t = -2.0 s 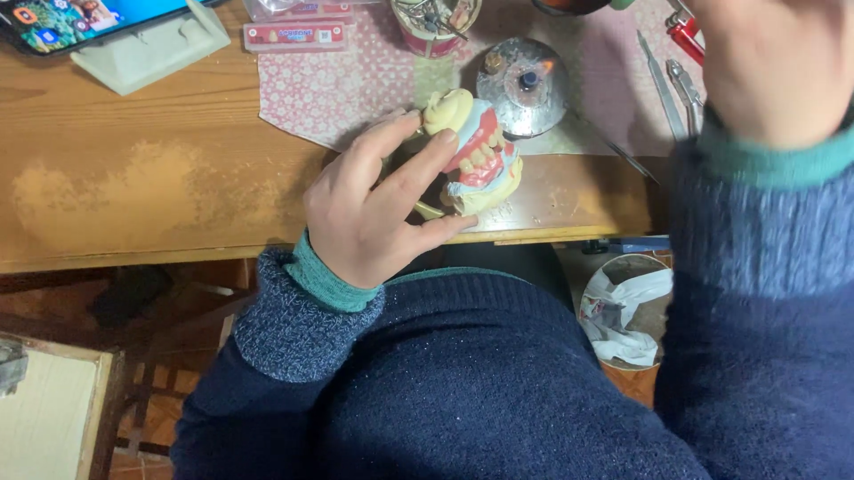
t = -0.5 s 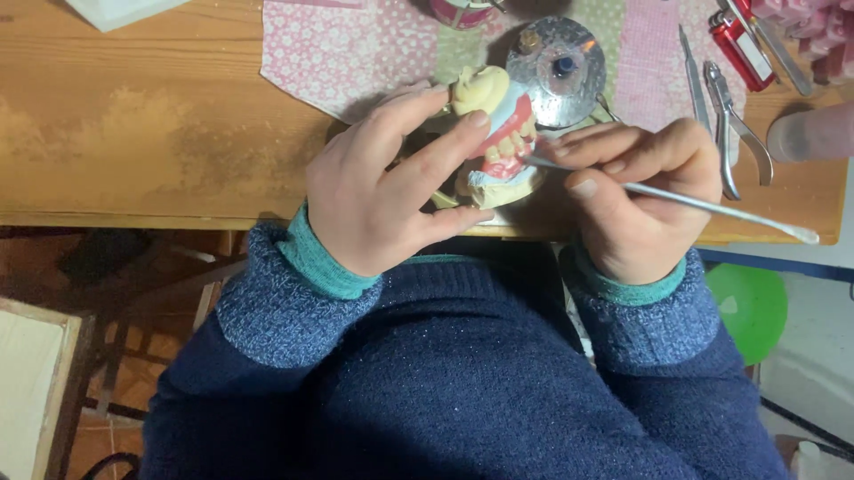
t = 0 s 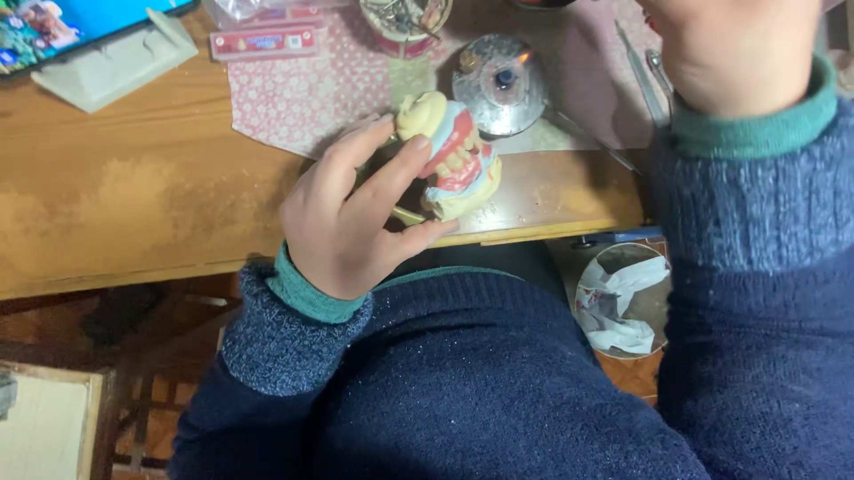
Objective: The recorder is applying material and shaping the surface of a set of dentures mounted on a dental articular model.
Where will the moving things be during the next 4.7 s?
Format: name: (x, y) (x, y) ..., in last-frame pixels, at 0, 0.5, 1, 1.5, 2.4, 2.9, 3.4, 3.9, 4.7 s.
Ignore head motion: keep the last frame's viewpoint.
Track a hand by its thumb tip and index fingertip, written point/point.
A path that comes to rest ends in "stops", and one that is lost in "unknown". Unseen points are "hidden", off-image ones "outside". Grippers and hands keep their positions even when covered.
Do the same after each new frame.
denture model on brass articulator: (448, 157) (450, 160) (442, 163) (435, 189) (433, 214) (436, 217) (439, 216) (435, 213) (439, 150)
double-ended metal wax spatula: (674, 163) (735, 145) (782, 130) (622, 250) (587, 238) (582, 248) (590, 242) (593, 247) (579, 225)
plastic alcohol torch bottle: (787, 94) (787, 94) (776, 81) (572, 176) (528, 203) (525, 223) (537, 214) (540, 222) (530, 185)
left hand: (448, 212)/(420, 140) (450, 211)/(422, 141) (444, 213)/(392, 139) (410, 243)/(463, 62) (395, 260)/(481, 83) (381, 257)/(466, 76) (375, 252)/(446, 80) (368, 253)/(426, 70) (415, 221)/(393, 126)

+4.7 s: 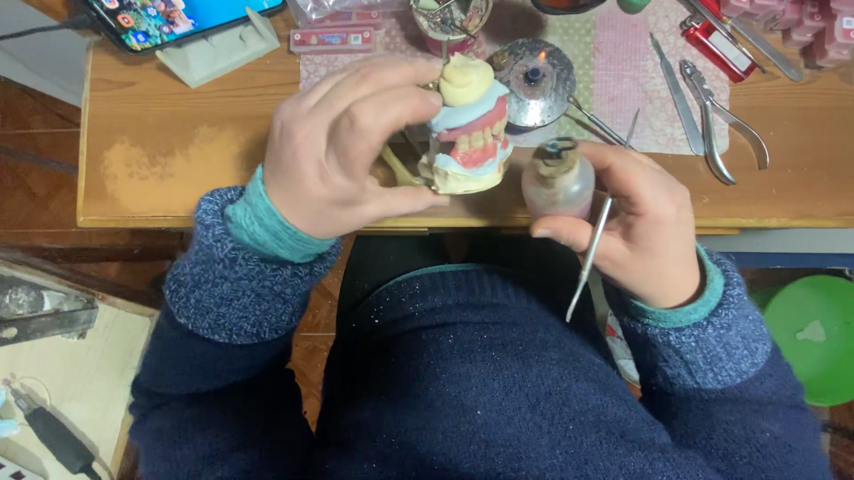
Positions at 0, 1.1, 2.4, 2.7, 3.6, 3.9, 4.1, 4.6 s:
denture model on brass articulator: (467, 129) (468, 164) (466, 157) stops
double-ended metal wax spatula: (602, 221) (847, 176) (601, 211) (592, 214) (586, 218) (569, 229) (565, 231) (575, 215)
plastic alcohol torch bottle: (558, 180) (839, 125) (730, 127) stops
left hand: (443, 196)/(426, 100) (460, 222)/(393, 163) (469, 223)/(445, 151) (467, 220)/(448, 149) stops
right hand: (535, 228)/(564, 154) (819, 137)/(835, 107) (532, 180)/(571, 180) (525, 179)/(563, 180) (520, 184)/(563, 183) (507, 188)/(545, 192) (506, 192)/(543, 195) (513, 182)/(553, 184)

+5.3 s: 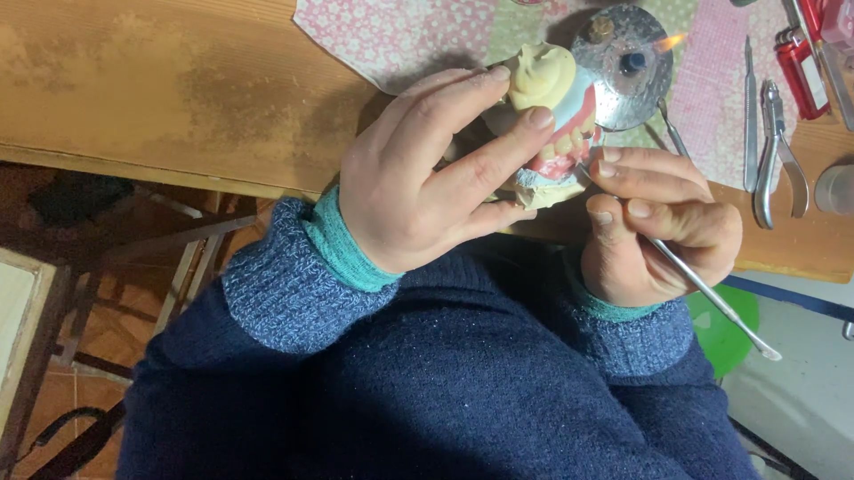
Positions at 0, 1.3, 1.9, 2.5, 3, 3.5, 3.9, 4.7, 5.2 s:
denture model on brass articulator: (555, 127) (549, 125) (552, 127) (550, 132) (556, 133) (548, 134) (547, 143) (558, 126) (578, 118)
double-ended metal wax spatula: (674, 259) (641, 271) (695, 233) (716, 212) hidden hidden hidden (753, 151) (753, 151)
plastic alcohol torch bottle: (837, 189) (837, 189) (837, 189) (837, 189) hidden hidden hidden outside (629, 224)
left hand: (503, 209)/(536, 124) (503, 191)/(533, 126) (504, 198)/(542, 125) (507, 204)/(541, 124) (509, 200)/(543, 116) (504, 205)/(534, 121) (503, 214)/(524, 122) (515, 190)/(523, 126) (513, 178)/(540, 136)
right hand: (597, 196)/(652, 210) (563, 207)/(617, 218) (630, 199)/(679, 200) (641, 175)/(686, 183) outside outside (852, 120)/(837, 138) (790, 217)/outside (555, 247)/(614, 180)

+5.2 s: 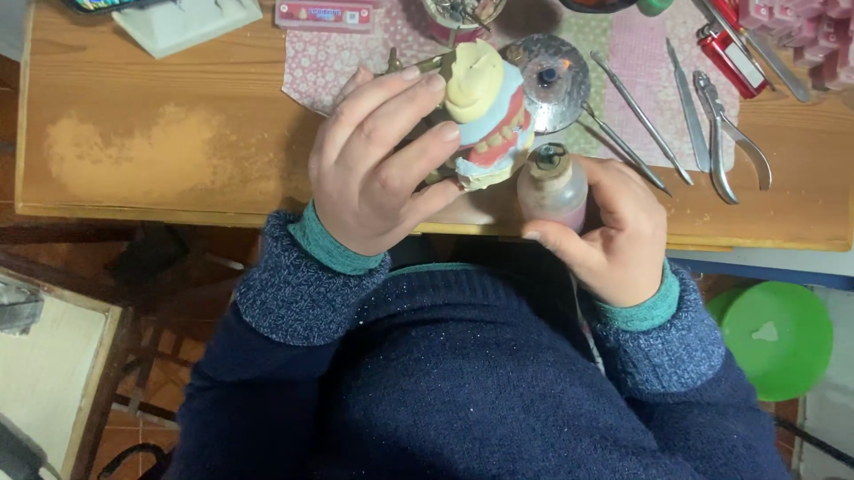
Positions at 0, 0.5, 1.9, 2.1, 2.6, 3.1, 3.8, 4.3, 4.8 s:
denture model on brass articulator: (487, 116) (487, 116) (452, 165) (445, 180) (444, 187) (443, 182) (443, 164) (434, 104) (438, 133)
plastic alcohol torch bottle: (552, 189) (552, 190) (574, 168) (545, 184) (550, 199) (549, 207) (555, 217) (707, 164) (796, 133)
left hand: (463, 175)/(448, 131) (457, 178)/(453, 136) (411, 217)/(461, 41) (409, 219)/(538, 22) (408, 238)/(545, 15) (379, 201)/outside (363, 198)/outside (382, 193)/outside (411, 197)/(319, 55)
right hand: (521, 230)/(559, 165) (519, 229)/(559, 172) (556, 213)/(582, 129) (531, 237)/(549, 140) (538, 246)/(555, 173) (527, 254)/(542, 179) (526, 256)/(543, 178) unknown

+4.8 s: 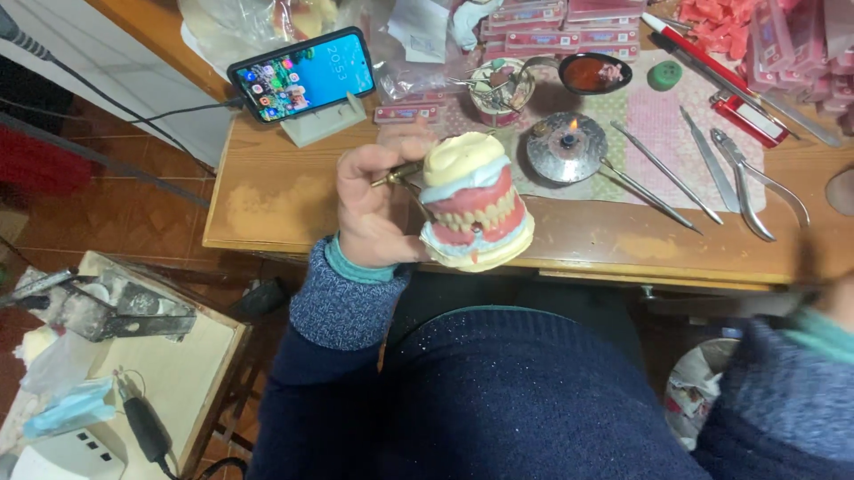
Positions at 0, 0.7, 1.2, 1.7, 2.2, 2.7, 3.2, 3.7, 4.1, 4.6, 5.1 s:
denture model on brass articulator: (471, 203) (557, 213) (521, 220) (427, 159) (417, 162) (414, 168) (425, 177) (489, 212) (528, 223) stops
thin metal wax carver: (651, 199) (651, 199) (651, 199) (641, 185) (670, 185) (521, 274) (734, 217) (734, 82) (711, 185) (673, 185) (671, 185)
left hand: (456, 251)/(390, 159) (507, 274)/(486, 155) (501, 263)/(498, 170) (434, 212)/(382, 122) (422, 214)/(369, 124) (422, 221)/(368, 134) (433, 227)/(385, 139) (473, 257)/(469, 163) (504, 269)/(516, 174) (506, 275)/(519, 189) (510, 275)/(521, 187)
right hand: (798, 249)/(824, 226) (604, 253)/(554, 188) (569, 263)/(563, 211) (669, 212)/(674, 217) (632, 181)/(632, 178) (519, 289)/(514, 275) (687, 218)/(698, 221) (662, 78)/(667, 68) (700, 165)/(677, 159) (682, 175)/(654, 178) (695, 180)/(656, 180)

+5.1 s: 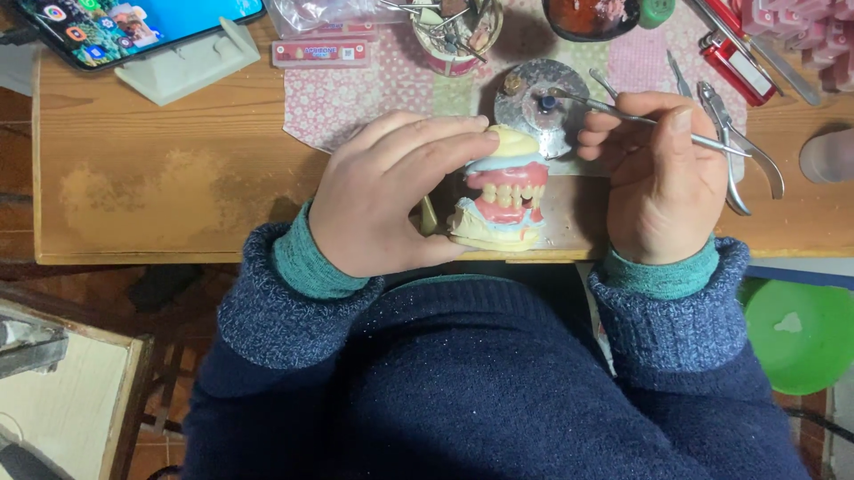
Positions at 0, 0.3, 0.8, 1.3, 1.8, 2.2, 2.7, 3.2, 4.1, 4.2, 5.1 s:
denture model on brass articulator: (502, 189) (501, 190) (502, 196) (504, 200) (503, 204) (503, 210) stops
thin metal wax carver: (654, 124) (655, 125) (654, 125) (655, 125) (672, 122) (659, 204) (656, 206) (652, 205) (713, 171) (748, 97) (676, 193)
left hand: (471, 248)/(490, 137) (471, 246)/(492, 139) (466, 243)/(494, 142) (472, 251)/(493, 147) (476, 257)/(490, 151) (460, 259)/(487, 158) (462, 257)/(484, 157) (459, 256)/(483, 157) (464, 258)/(485, 157) (469, 256)/(484, 151) (465, 258)/(481, 158)
right hand: (686, 118)/(635, 117) (689, 121)/(635, 117) (688, 121)/(636, 116) (683, 121)/(635, 119) (705, 121)/(654, 124) (707, 197)/(655, 208) (694, 201)/(652, 210) (695, 198)/(646, 208) (759, 186)/(692, 176) (790, 115)/(733, 109) (706, 184)/(669, 184)

